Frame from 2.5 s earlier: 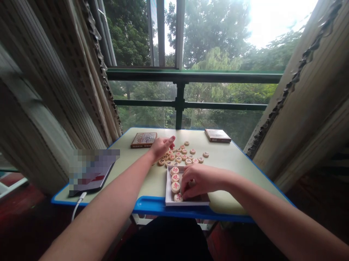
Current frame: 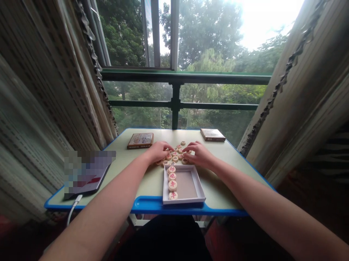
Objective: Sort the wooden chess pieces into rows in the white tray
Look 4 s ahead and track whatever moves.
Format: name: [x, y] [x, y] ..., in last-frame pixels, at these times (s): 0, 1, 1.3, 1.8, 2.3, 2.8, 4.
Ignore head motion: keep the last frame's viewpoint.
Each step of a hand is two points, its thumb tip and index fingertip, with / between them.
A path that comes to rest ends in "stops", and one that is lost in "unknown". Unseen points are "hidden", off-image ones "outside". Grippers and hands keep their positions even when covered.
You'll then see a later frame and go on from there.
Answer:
left hand: [167, 152]/[173, 151] [171, 151]/[174, 151] [180, 153]/[177, 152] [183, 145]/[180, 147] [171, 147]/[171, 148] [168, 149]/[172, 150] [169, 153]/[169, 152]
right hand: [184, 154]/[182, 153] [181, 156]/[181, 155] [180, 153]/[180, 152] [181, 152]/[181, 143] [183, 152]/[184, 151] [184, 151]/[181, 149] [188, 150]/[186, 150]

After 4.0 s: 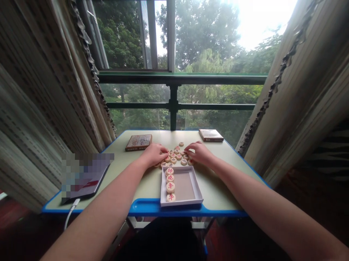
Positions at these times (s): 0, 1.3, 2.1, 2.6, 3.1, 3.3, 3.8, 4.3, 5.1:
round wooden chess piece with red character: hidden [178, 152] [177, 180] [171, 193] [170, 194] [171, 194] [170, 191] stops
left hand: [168, 154]/[168, 154] [178, 153]/[178, 151] [172, 143]/[171, 145] [174, 146]/[171, 149] [171, 142]/[169, 146] [168, 140]/[167, 144] [171, 142]/[168, 148] [173, 145]/[169, 148] [176, 165]/[175, 165]
right hand: [187, 151]/[184, 151] [178, 155]/[176, 152] [179, 186]/[176, 179] [175, 202]/[172, 190] [174, 205]/[171, 193] [175, 205]/[171, 193] [180, 201]/[189, 197] [192, 153]/[193, 153] [197, 167]/[192, 160]

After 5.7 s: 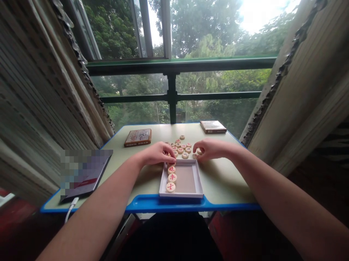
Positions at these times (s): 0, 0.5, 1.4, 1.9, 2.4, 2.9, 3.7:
round wooden chess piece with red character: [171, 187] [171, 185] [186, 166] [183, 170] [179, 166] [179, 169] [179, 166]
left hand: [177, 161]/[176, 161] [170, 142]/[169, 143] [163, 138]/[162, 141] [168, 141]/[166, 144] [167, 141]/[165, 144] [167, 141]/[165, 144] [154, 147]/[164, 141]
right hand: [198, 158]/[195, 152] [182, 187]/[166, 180] [192, 169]/[182, 166] [187, 171]/[183, 166] [181, 166]/[180, 164] [179, 174]/[180, 172] [186, 147]/[183, 148]

